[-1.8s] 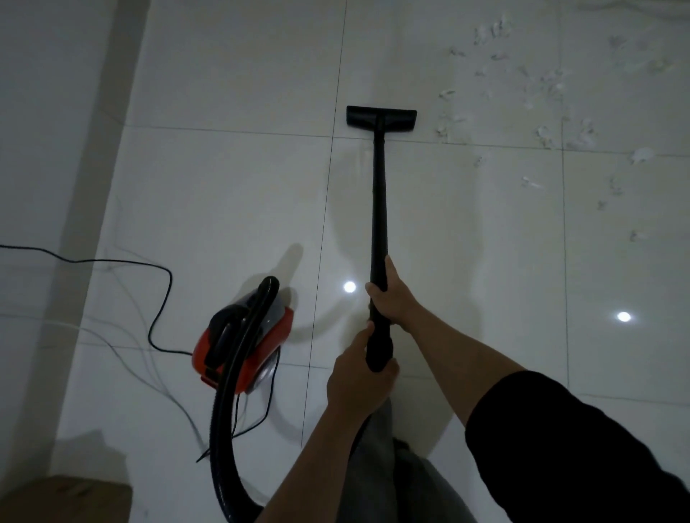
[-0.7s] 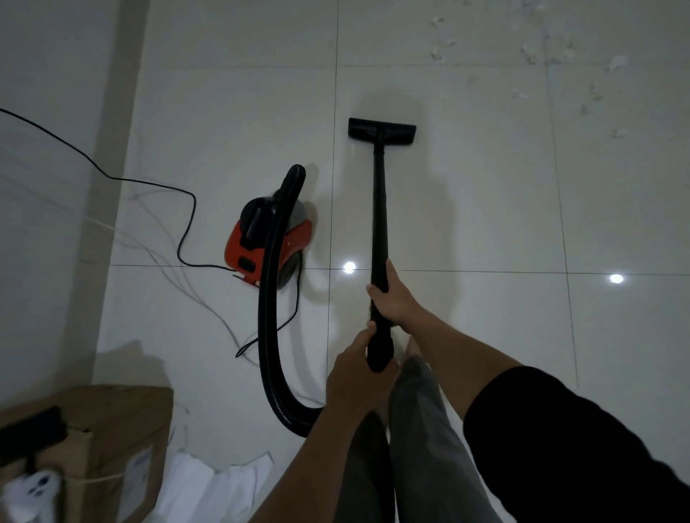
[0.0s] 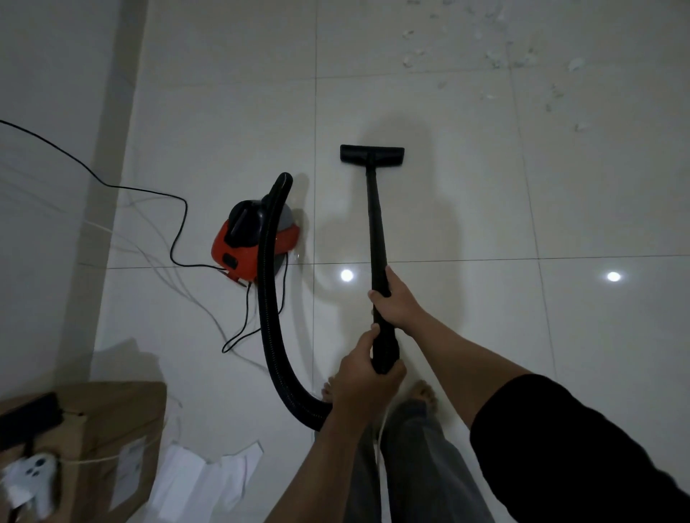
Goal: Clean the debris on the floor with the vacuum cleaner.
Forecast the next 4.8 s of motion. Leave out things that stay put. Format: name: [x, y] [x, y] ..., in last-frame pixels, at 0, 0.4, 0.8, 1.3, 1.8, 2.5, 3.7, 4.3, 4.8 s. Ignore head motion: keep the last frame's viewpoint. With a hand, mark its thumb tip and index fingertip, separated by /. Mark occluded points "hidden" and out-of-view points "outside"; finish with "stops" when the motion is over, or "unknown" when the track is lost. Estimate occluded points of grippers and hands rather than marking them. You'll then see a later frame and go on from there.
vacuum cleaner with black wand: [377, 250] [447, 248] [474, 232] [476, 178] [474, 134] [479, 83] outside outside outside
left hand: [400, 359]/[386, 328] [496, 358]/[465, 323] [525, 330]/[499, 301] [532, 261]/[497, 241] [519, 204]/[490, 190] [521, 154]/[495, 145] [512, 20]/[494, 20] outside outside
right hand: [370, 291]/[379, 266] [433, 287]/[441, 264] [462, 269]/[468, 244] [464, 222]/[469, 203] [464, 177]/[471, 157] [474, 128]/[481, 112] [463, 25]/[471, 14] outside outside

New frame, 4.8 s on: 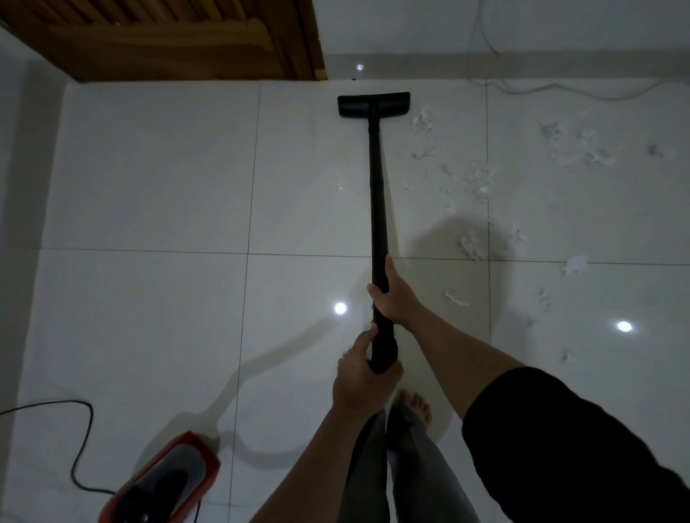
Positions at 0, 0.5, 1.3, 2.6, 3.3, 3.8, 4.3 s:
vacuum cleaner with black wand: [379, 232] [370, 194] [368, 235] outside outside outside outside
left hand: [401, 364]/[384, 333] [382, 314]/[369, 288] [381, 360]/[366, 326] outside outside outside outside
right hand: [369, 285]/[389, 254] [360, 245]/[382, 217] [358, 283]/[380, 251] outside outside outside outside

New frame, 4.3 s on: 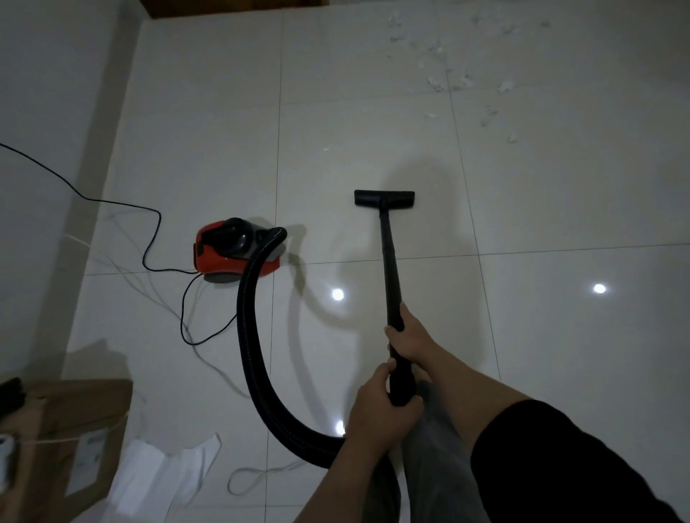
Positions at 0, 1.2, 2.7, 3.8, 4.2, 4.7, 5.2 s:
vacuum cleaner with black wand: [392, 289] [487, 154] [434, 15] outside outside outside outside
left hand: [421, 397]/[407, 370] [543, 217]/[517, 208] [463, 50]/[445, 53] outside outside outside/[427, 2] [452, 13]/[437, 27]
right hand: [386, 327]/[399, 301] [482, 194]/[487, 175] [430, 49]/[440, 42] [420, 0]/outside outside [416, 8]/[425, 2] [420, 34]/[429, 27]

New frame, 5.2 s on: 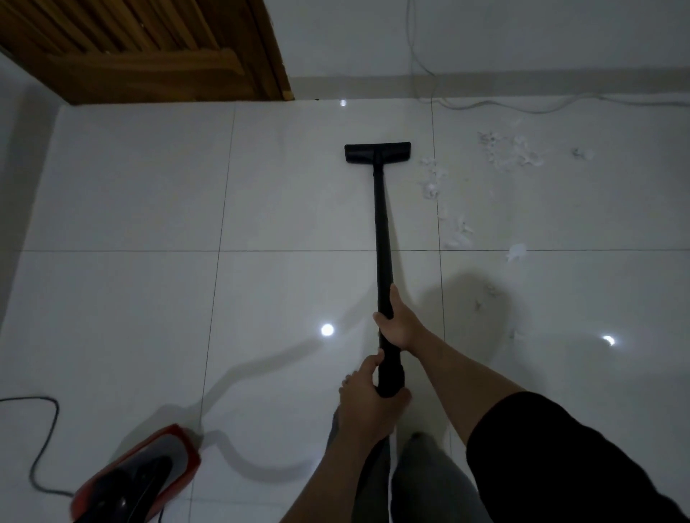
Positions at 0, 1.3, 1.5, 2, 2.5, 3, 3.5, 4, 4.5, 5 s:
vacuum cleaner with black wand: [385, 266] outside outside outside outside outside outside outside outside [520, 422]
left hand: [408, 390]/[391, 357] outside outside outside outside outside outside outside outside outside
right hand: [374, 313]/[393, 282] outside outside outside outside outside outside outside outside [502, 472]/[514, 428]

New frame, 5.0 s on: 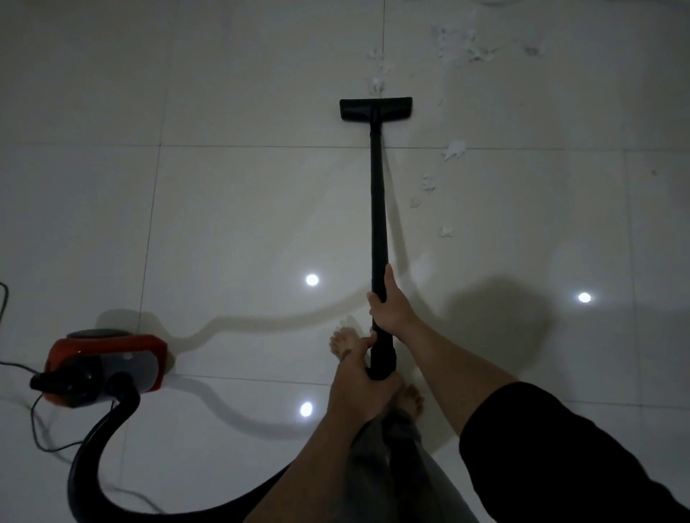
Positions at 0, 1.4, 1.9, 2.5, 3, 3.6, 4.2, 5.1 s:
vacuum cleaner with black wand: [379, 237] [378, 56] [371, 35] [369, 34] [368, 57] [379, 142] [368, 263] [366, 494]
left hand: [402, 374]/[381, 337] [391, 142]/[380, 140] [373, 127]/[361, 118] [371, 127]/[360, 119] [377, 141]/[363, 139] [393, 261]/[383, 223] [388, 407]/[370, 366] outside
right hand: [368, 292]/[388, 260] [366, 121]/[385, 97] [357, 94]/[377, 74] [357, 91]/[378, 73] [355, 116]/[377, 97] [367, 199]/[388, 174] [358, 315]/[381, 282] outside/[376, 490]

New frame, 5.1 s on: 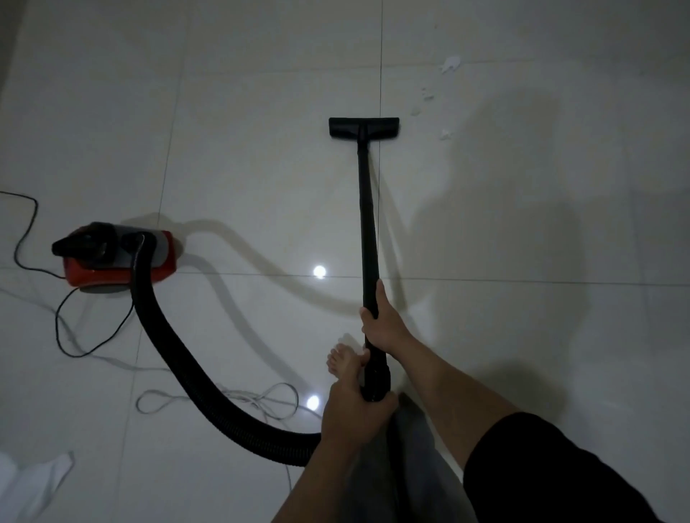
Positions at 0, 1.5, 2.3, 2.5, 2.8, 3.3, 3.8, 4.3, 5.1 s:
vacuum cleaner with black wand: [370, 254] [454, 348] [480, 198] [480, 165] [481, 125] [486, 60] [476, 2] outside outside
left hand: [397, 396]/[375, 351] outside/[470, 471] [530, 332]/[500, 294] [532, 284]/[501, 258] [520, 238]/[501, 214] [531, 155]/[502, 143] [516, 76]/[492, 70] [498, 22]/[481, 13] outside
right hand: [361, 308]/[379, 278] [441, 394]/[460, 357] [469, 251]/[483, 224] [469, 224]/[484, 197] [471, 186]/[486, 162] [477, 121]/[489, 101] [466, 63]/[479, 46] [460, 6]/outside outside

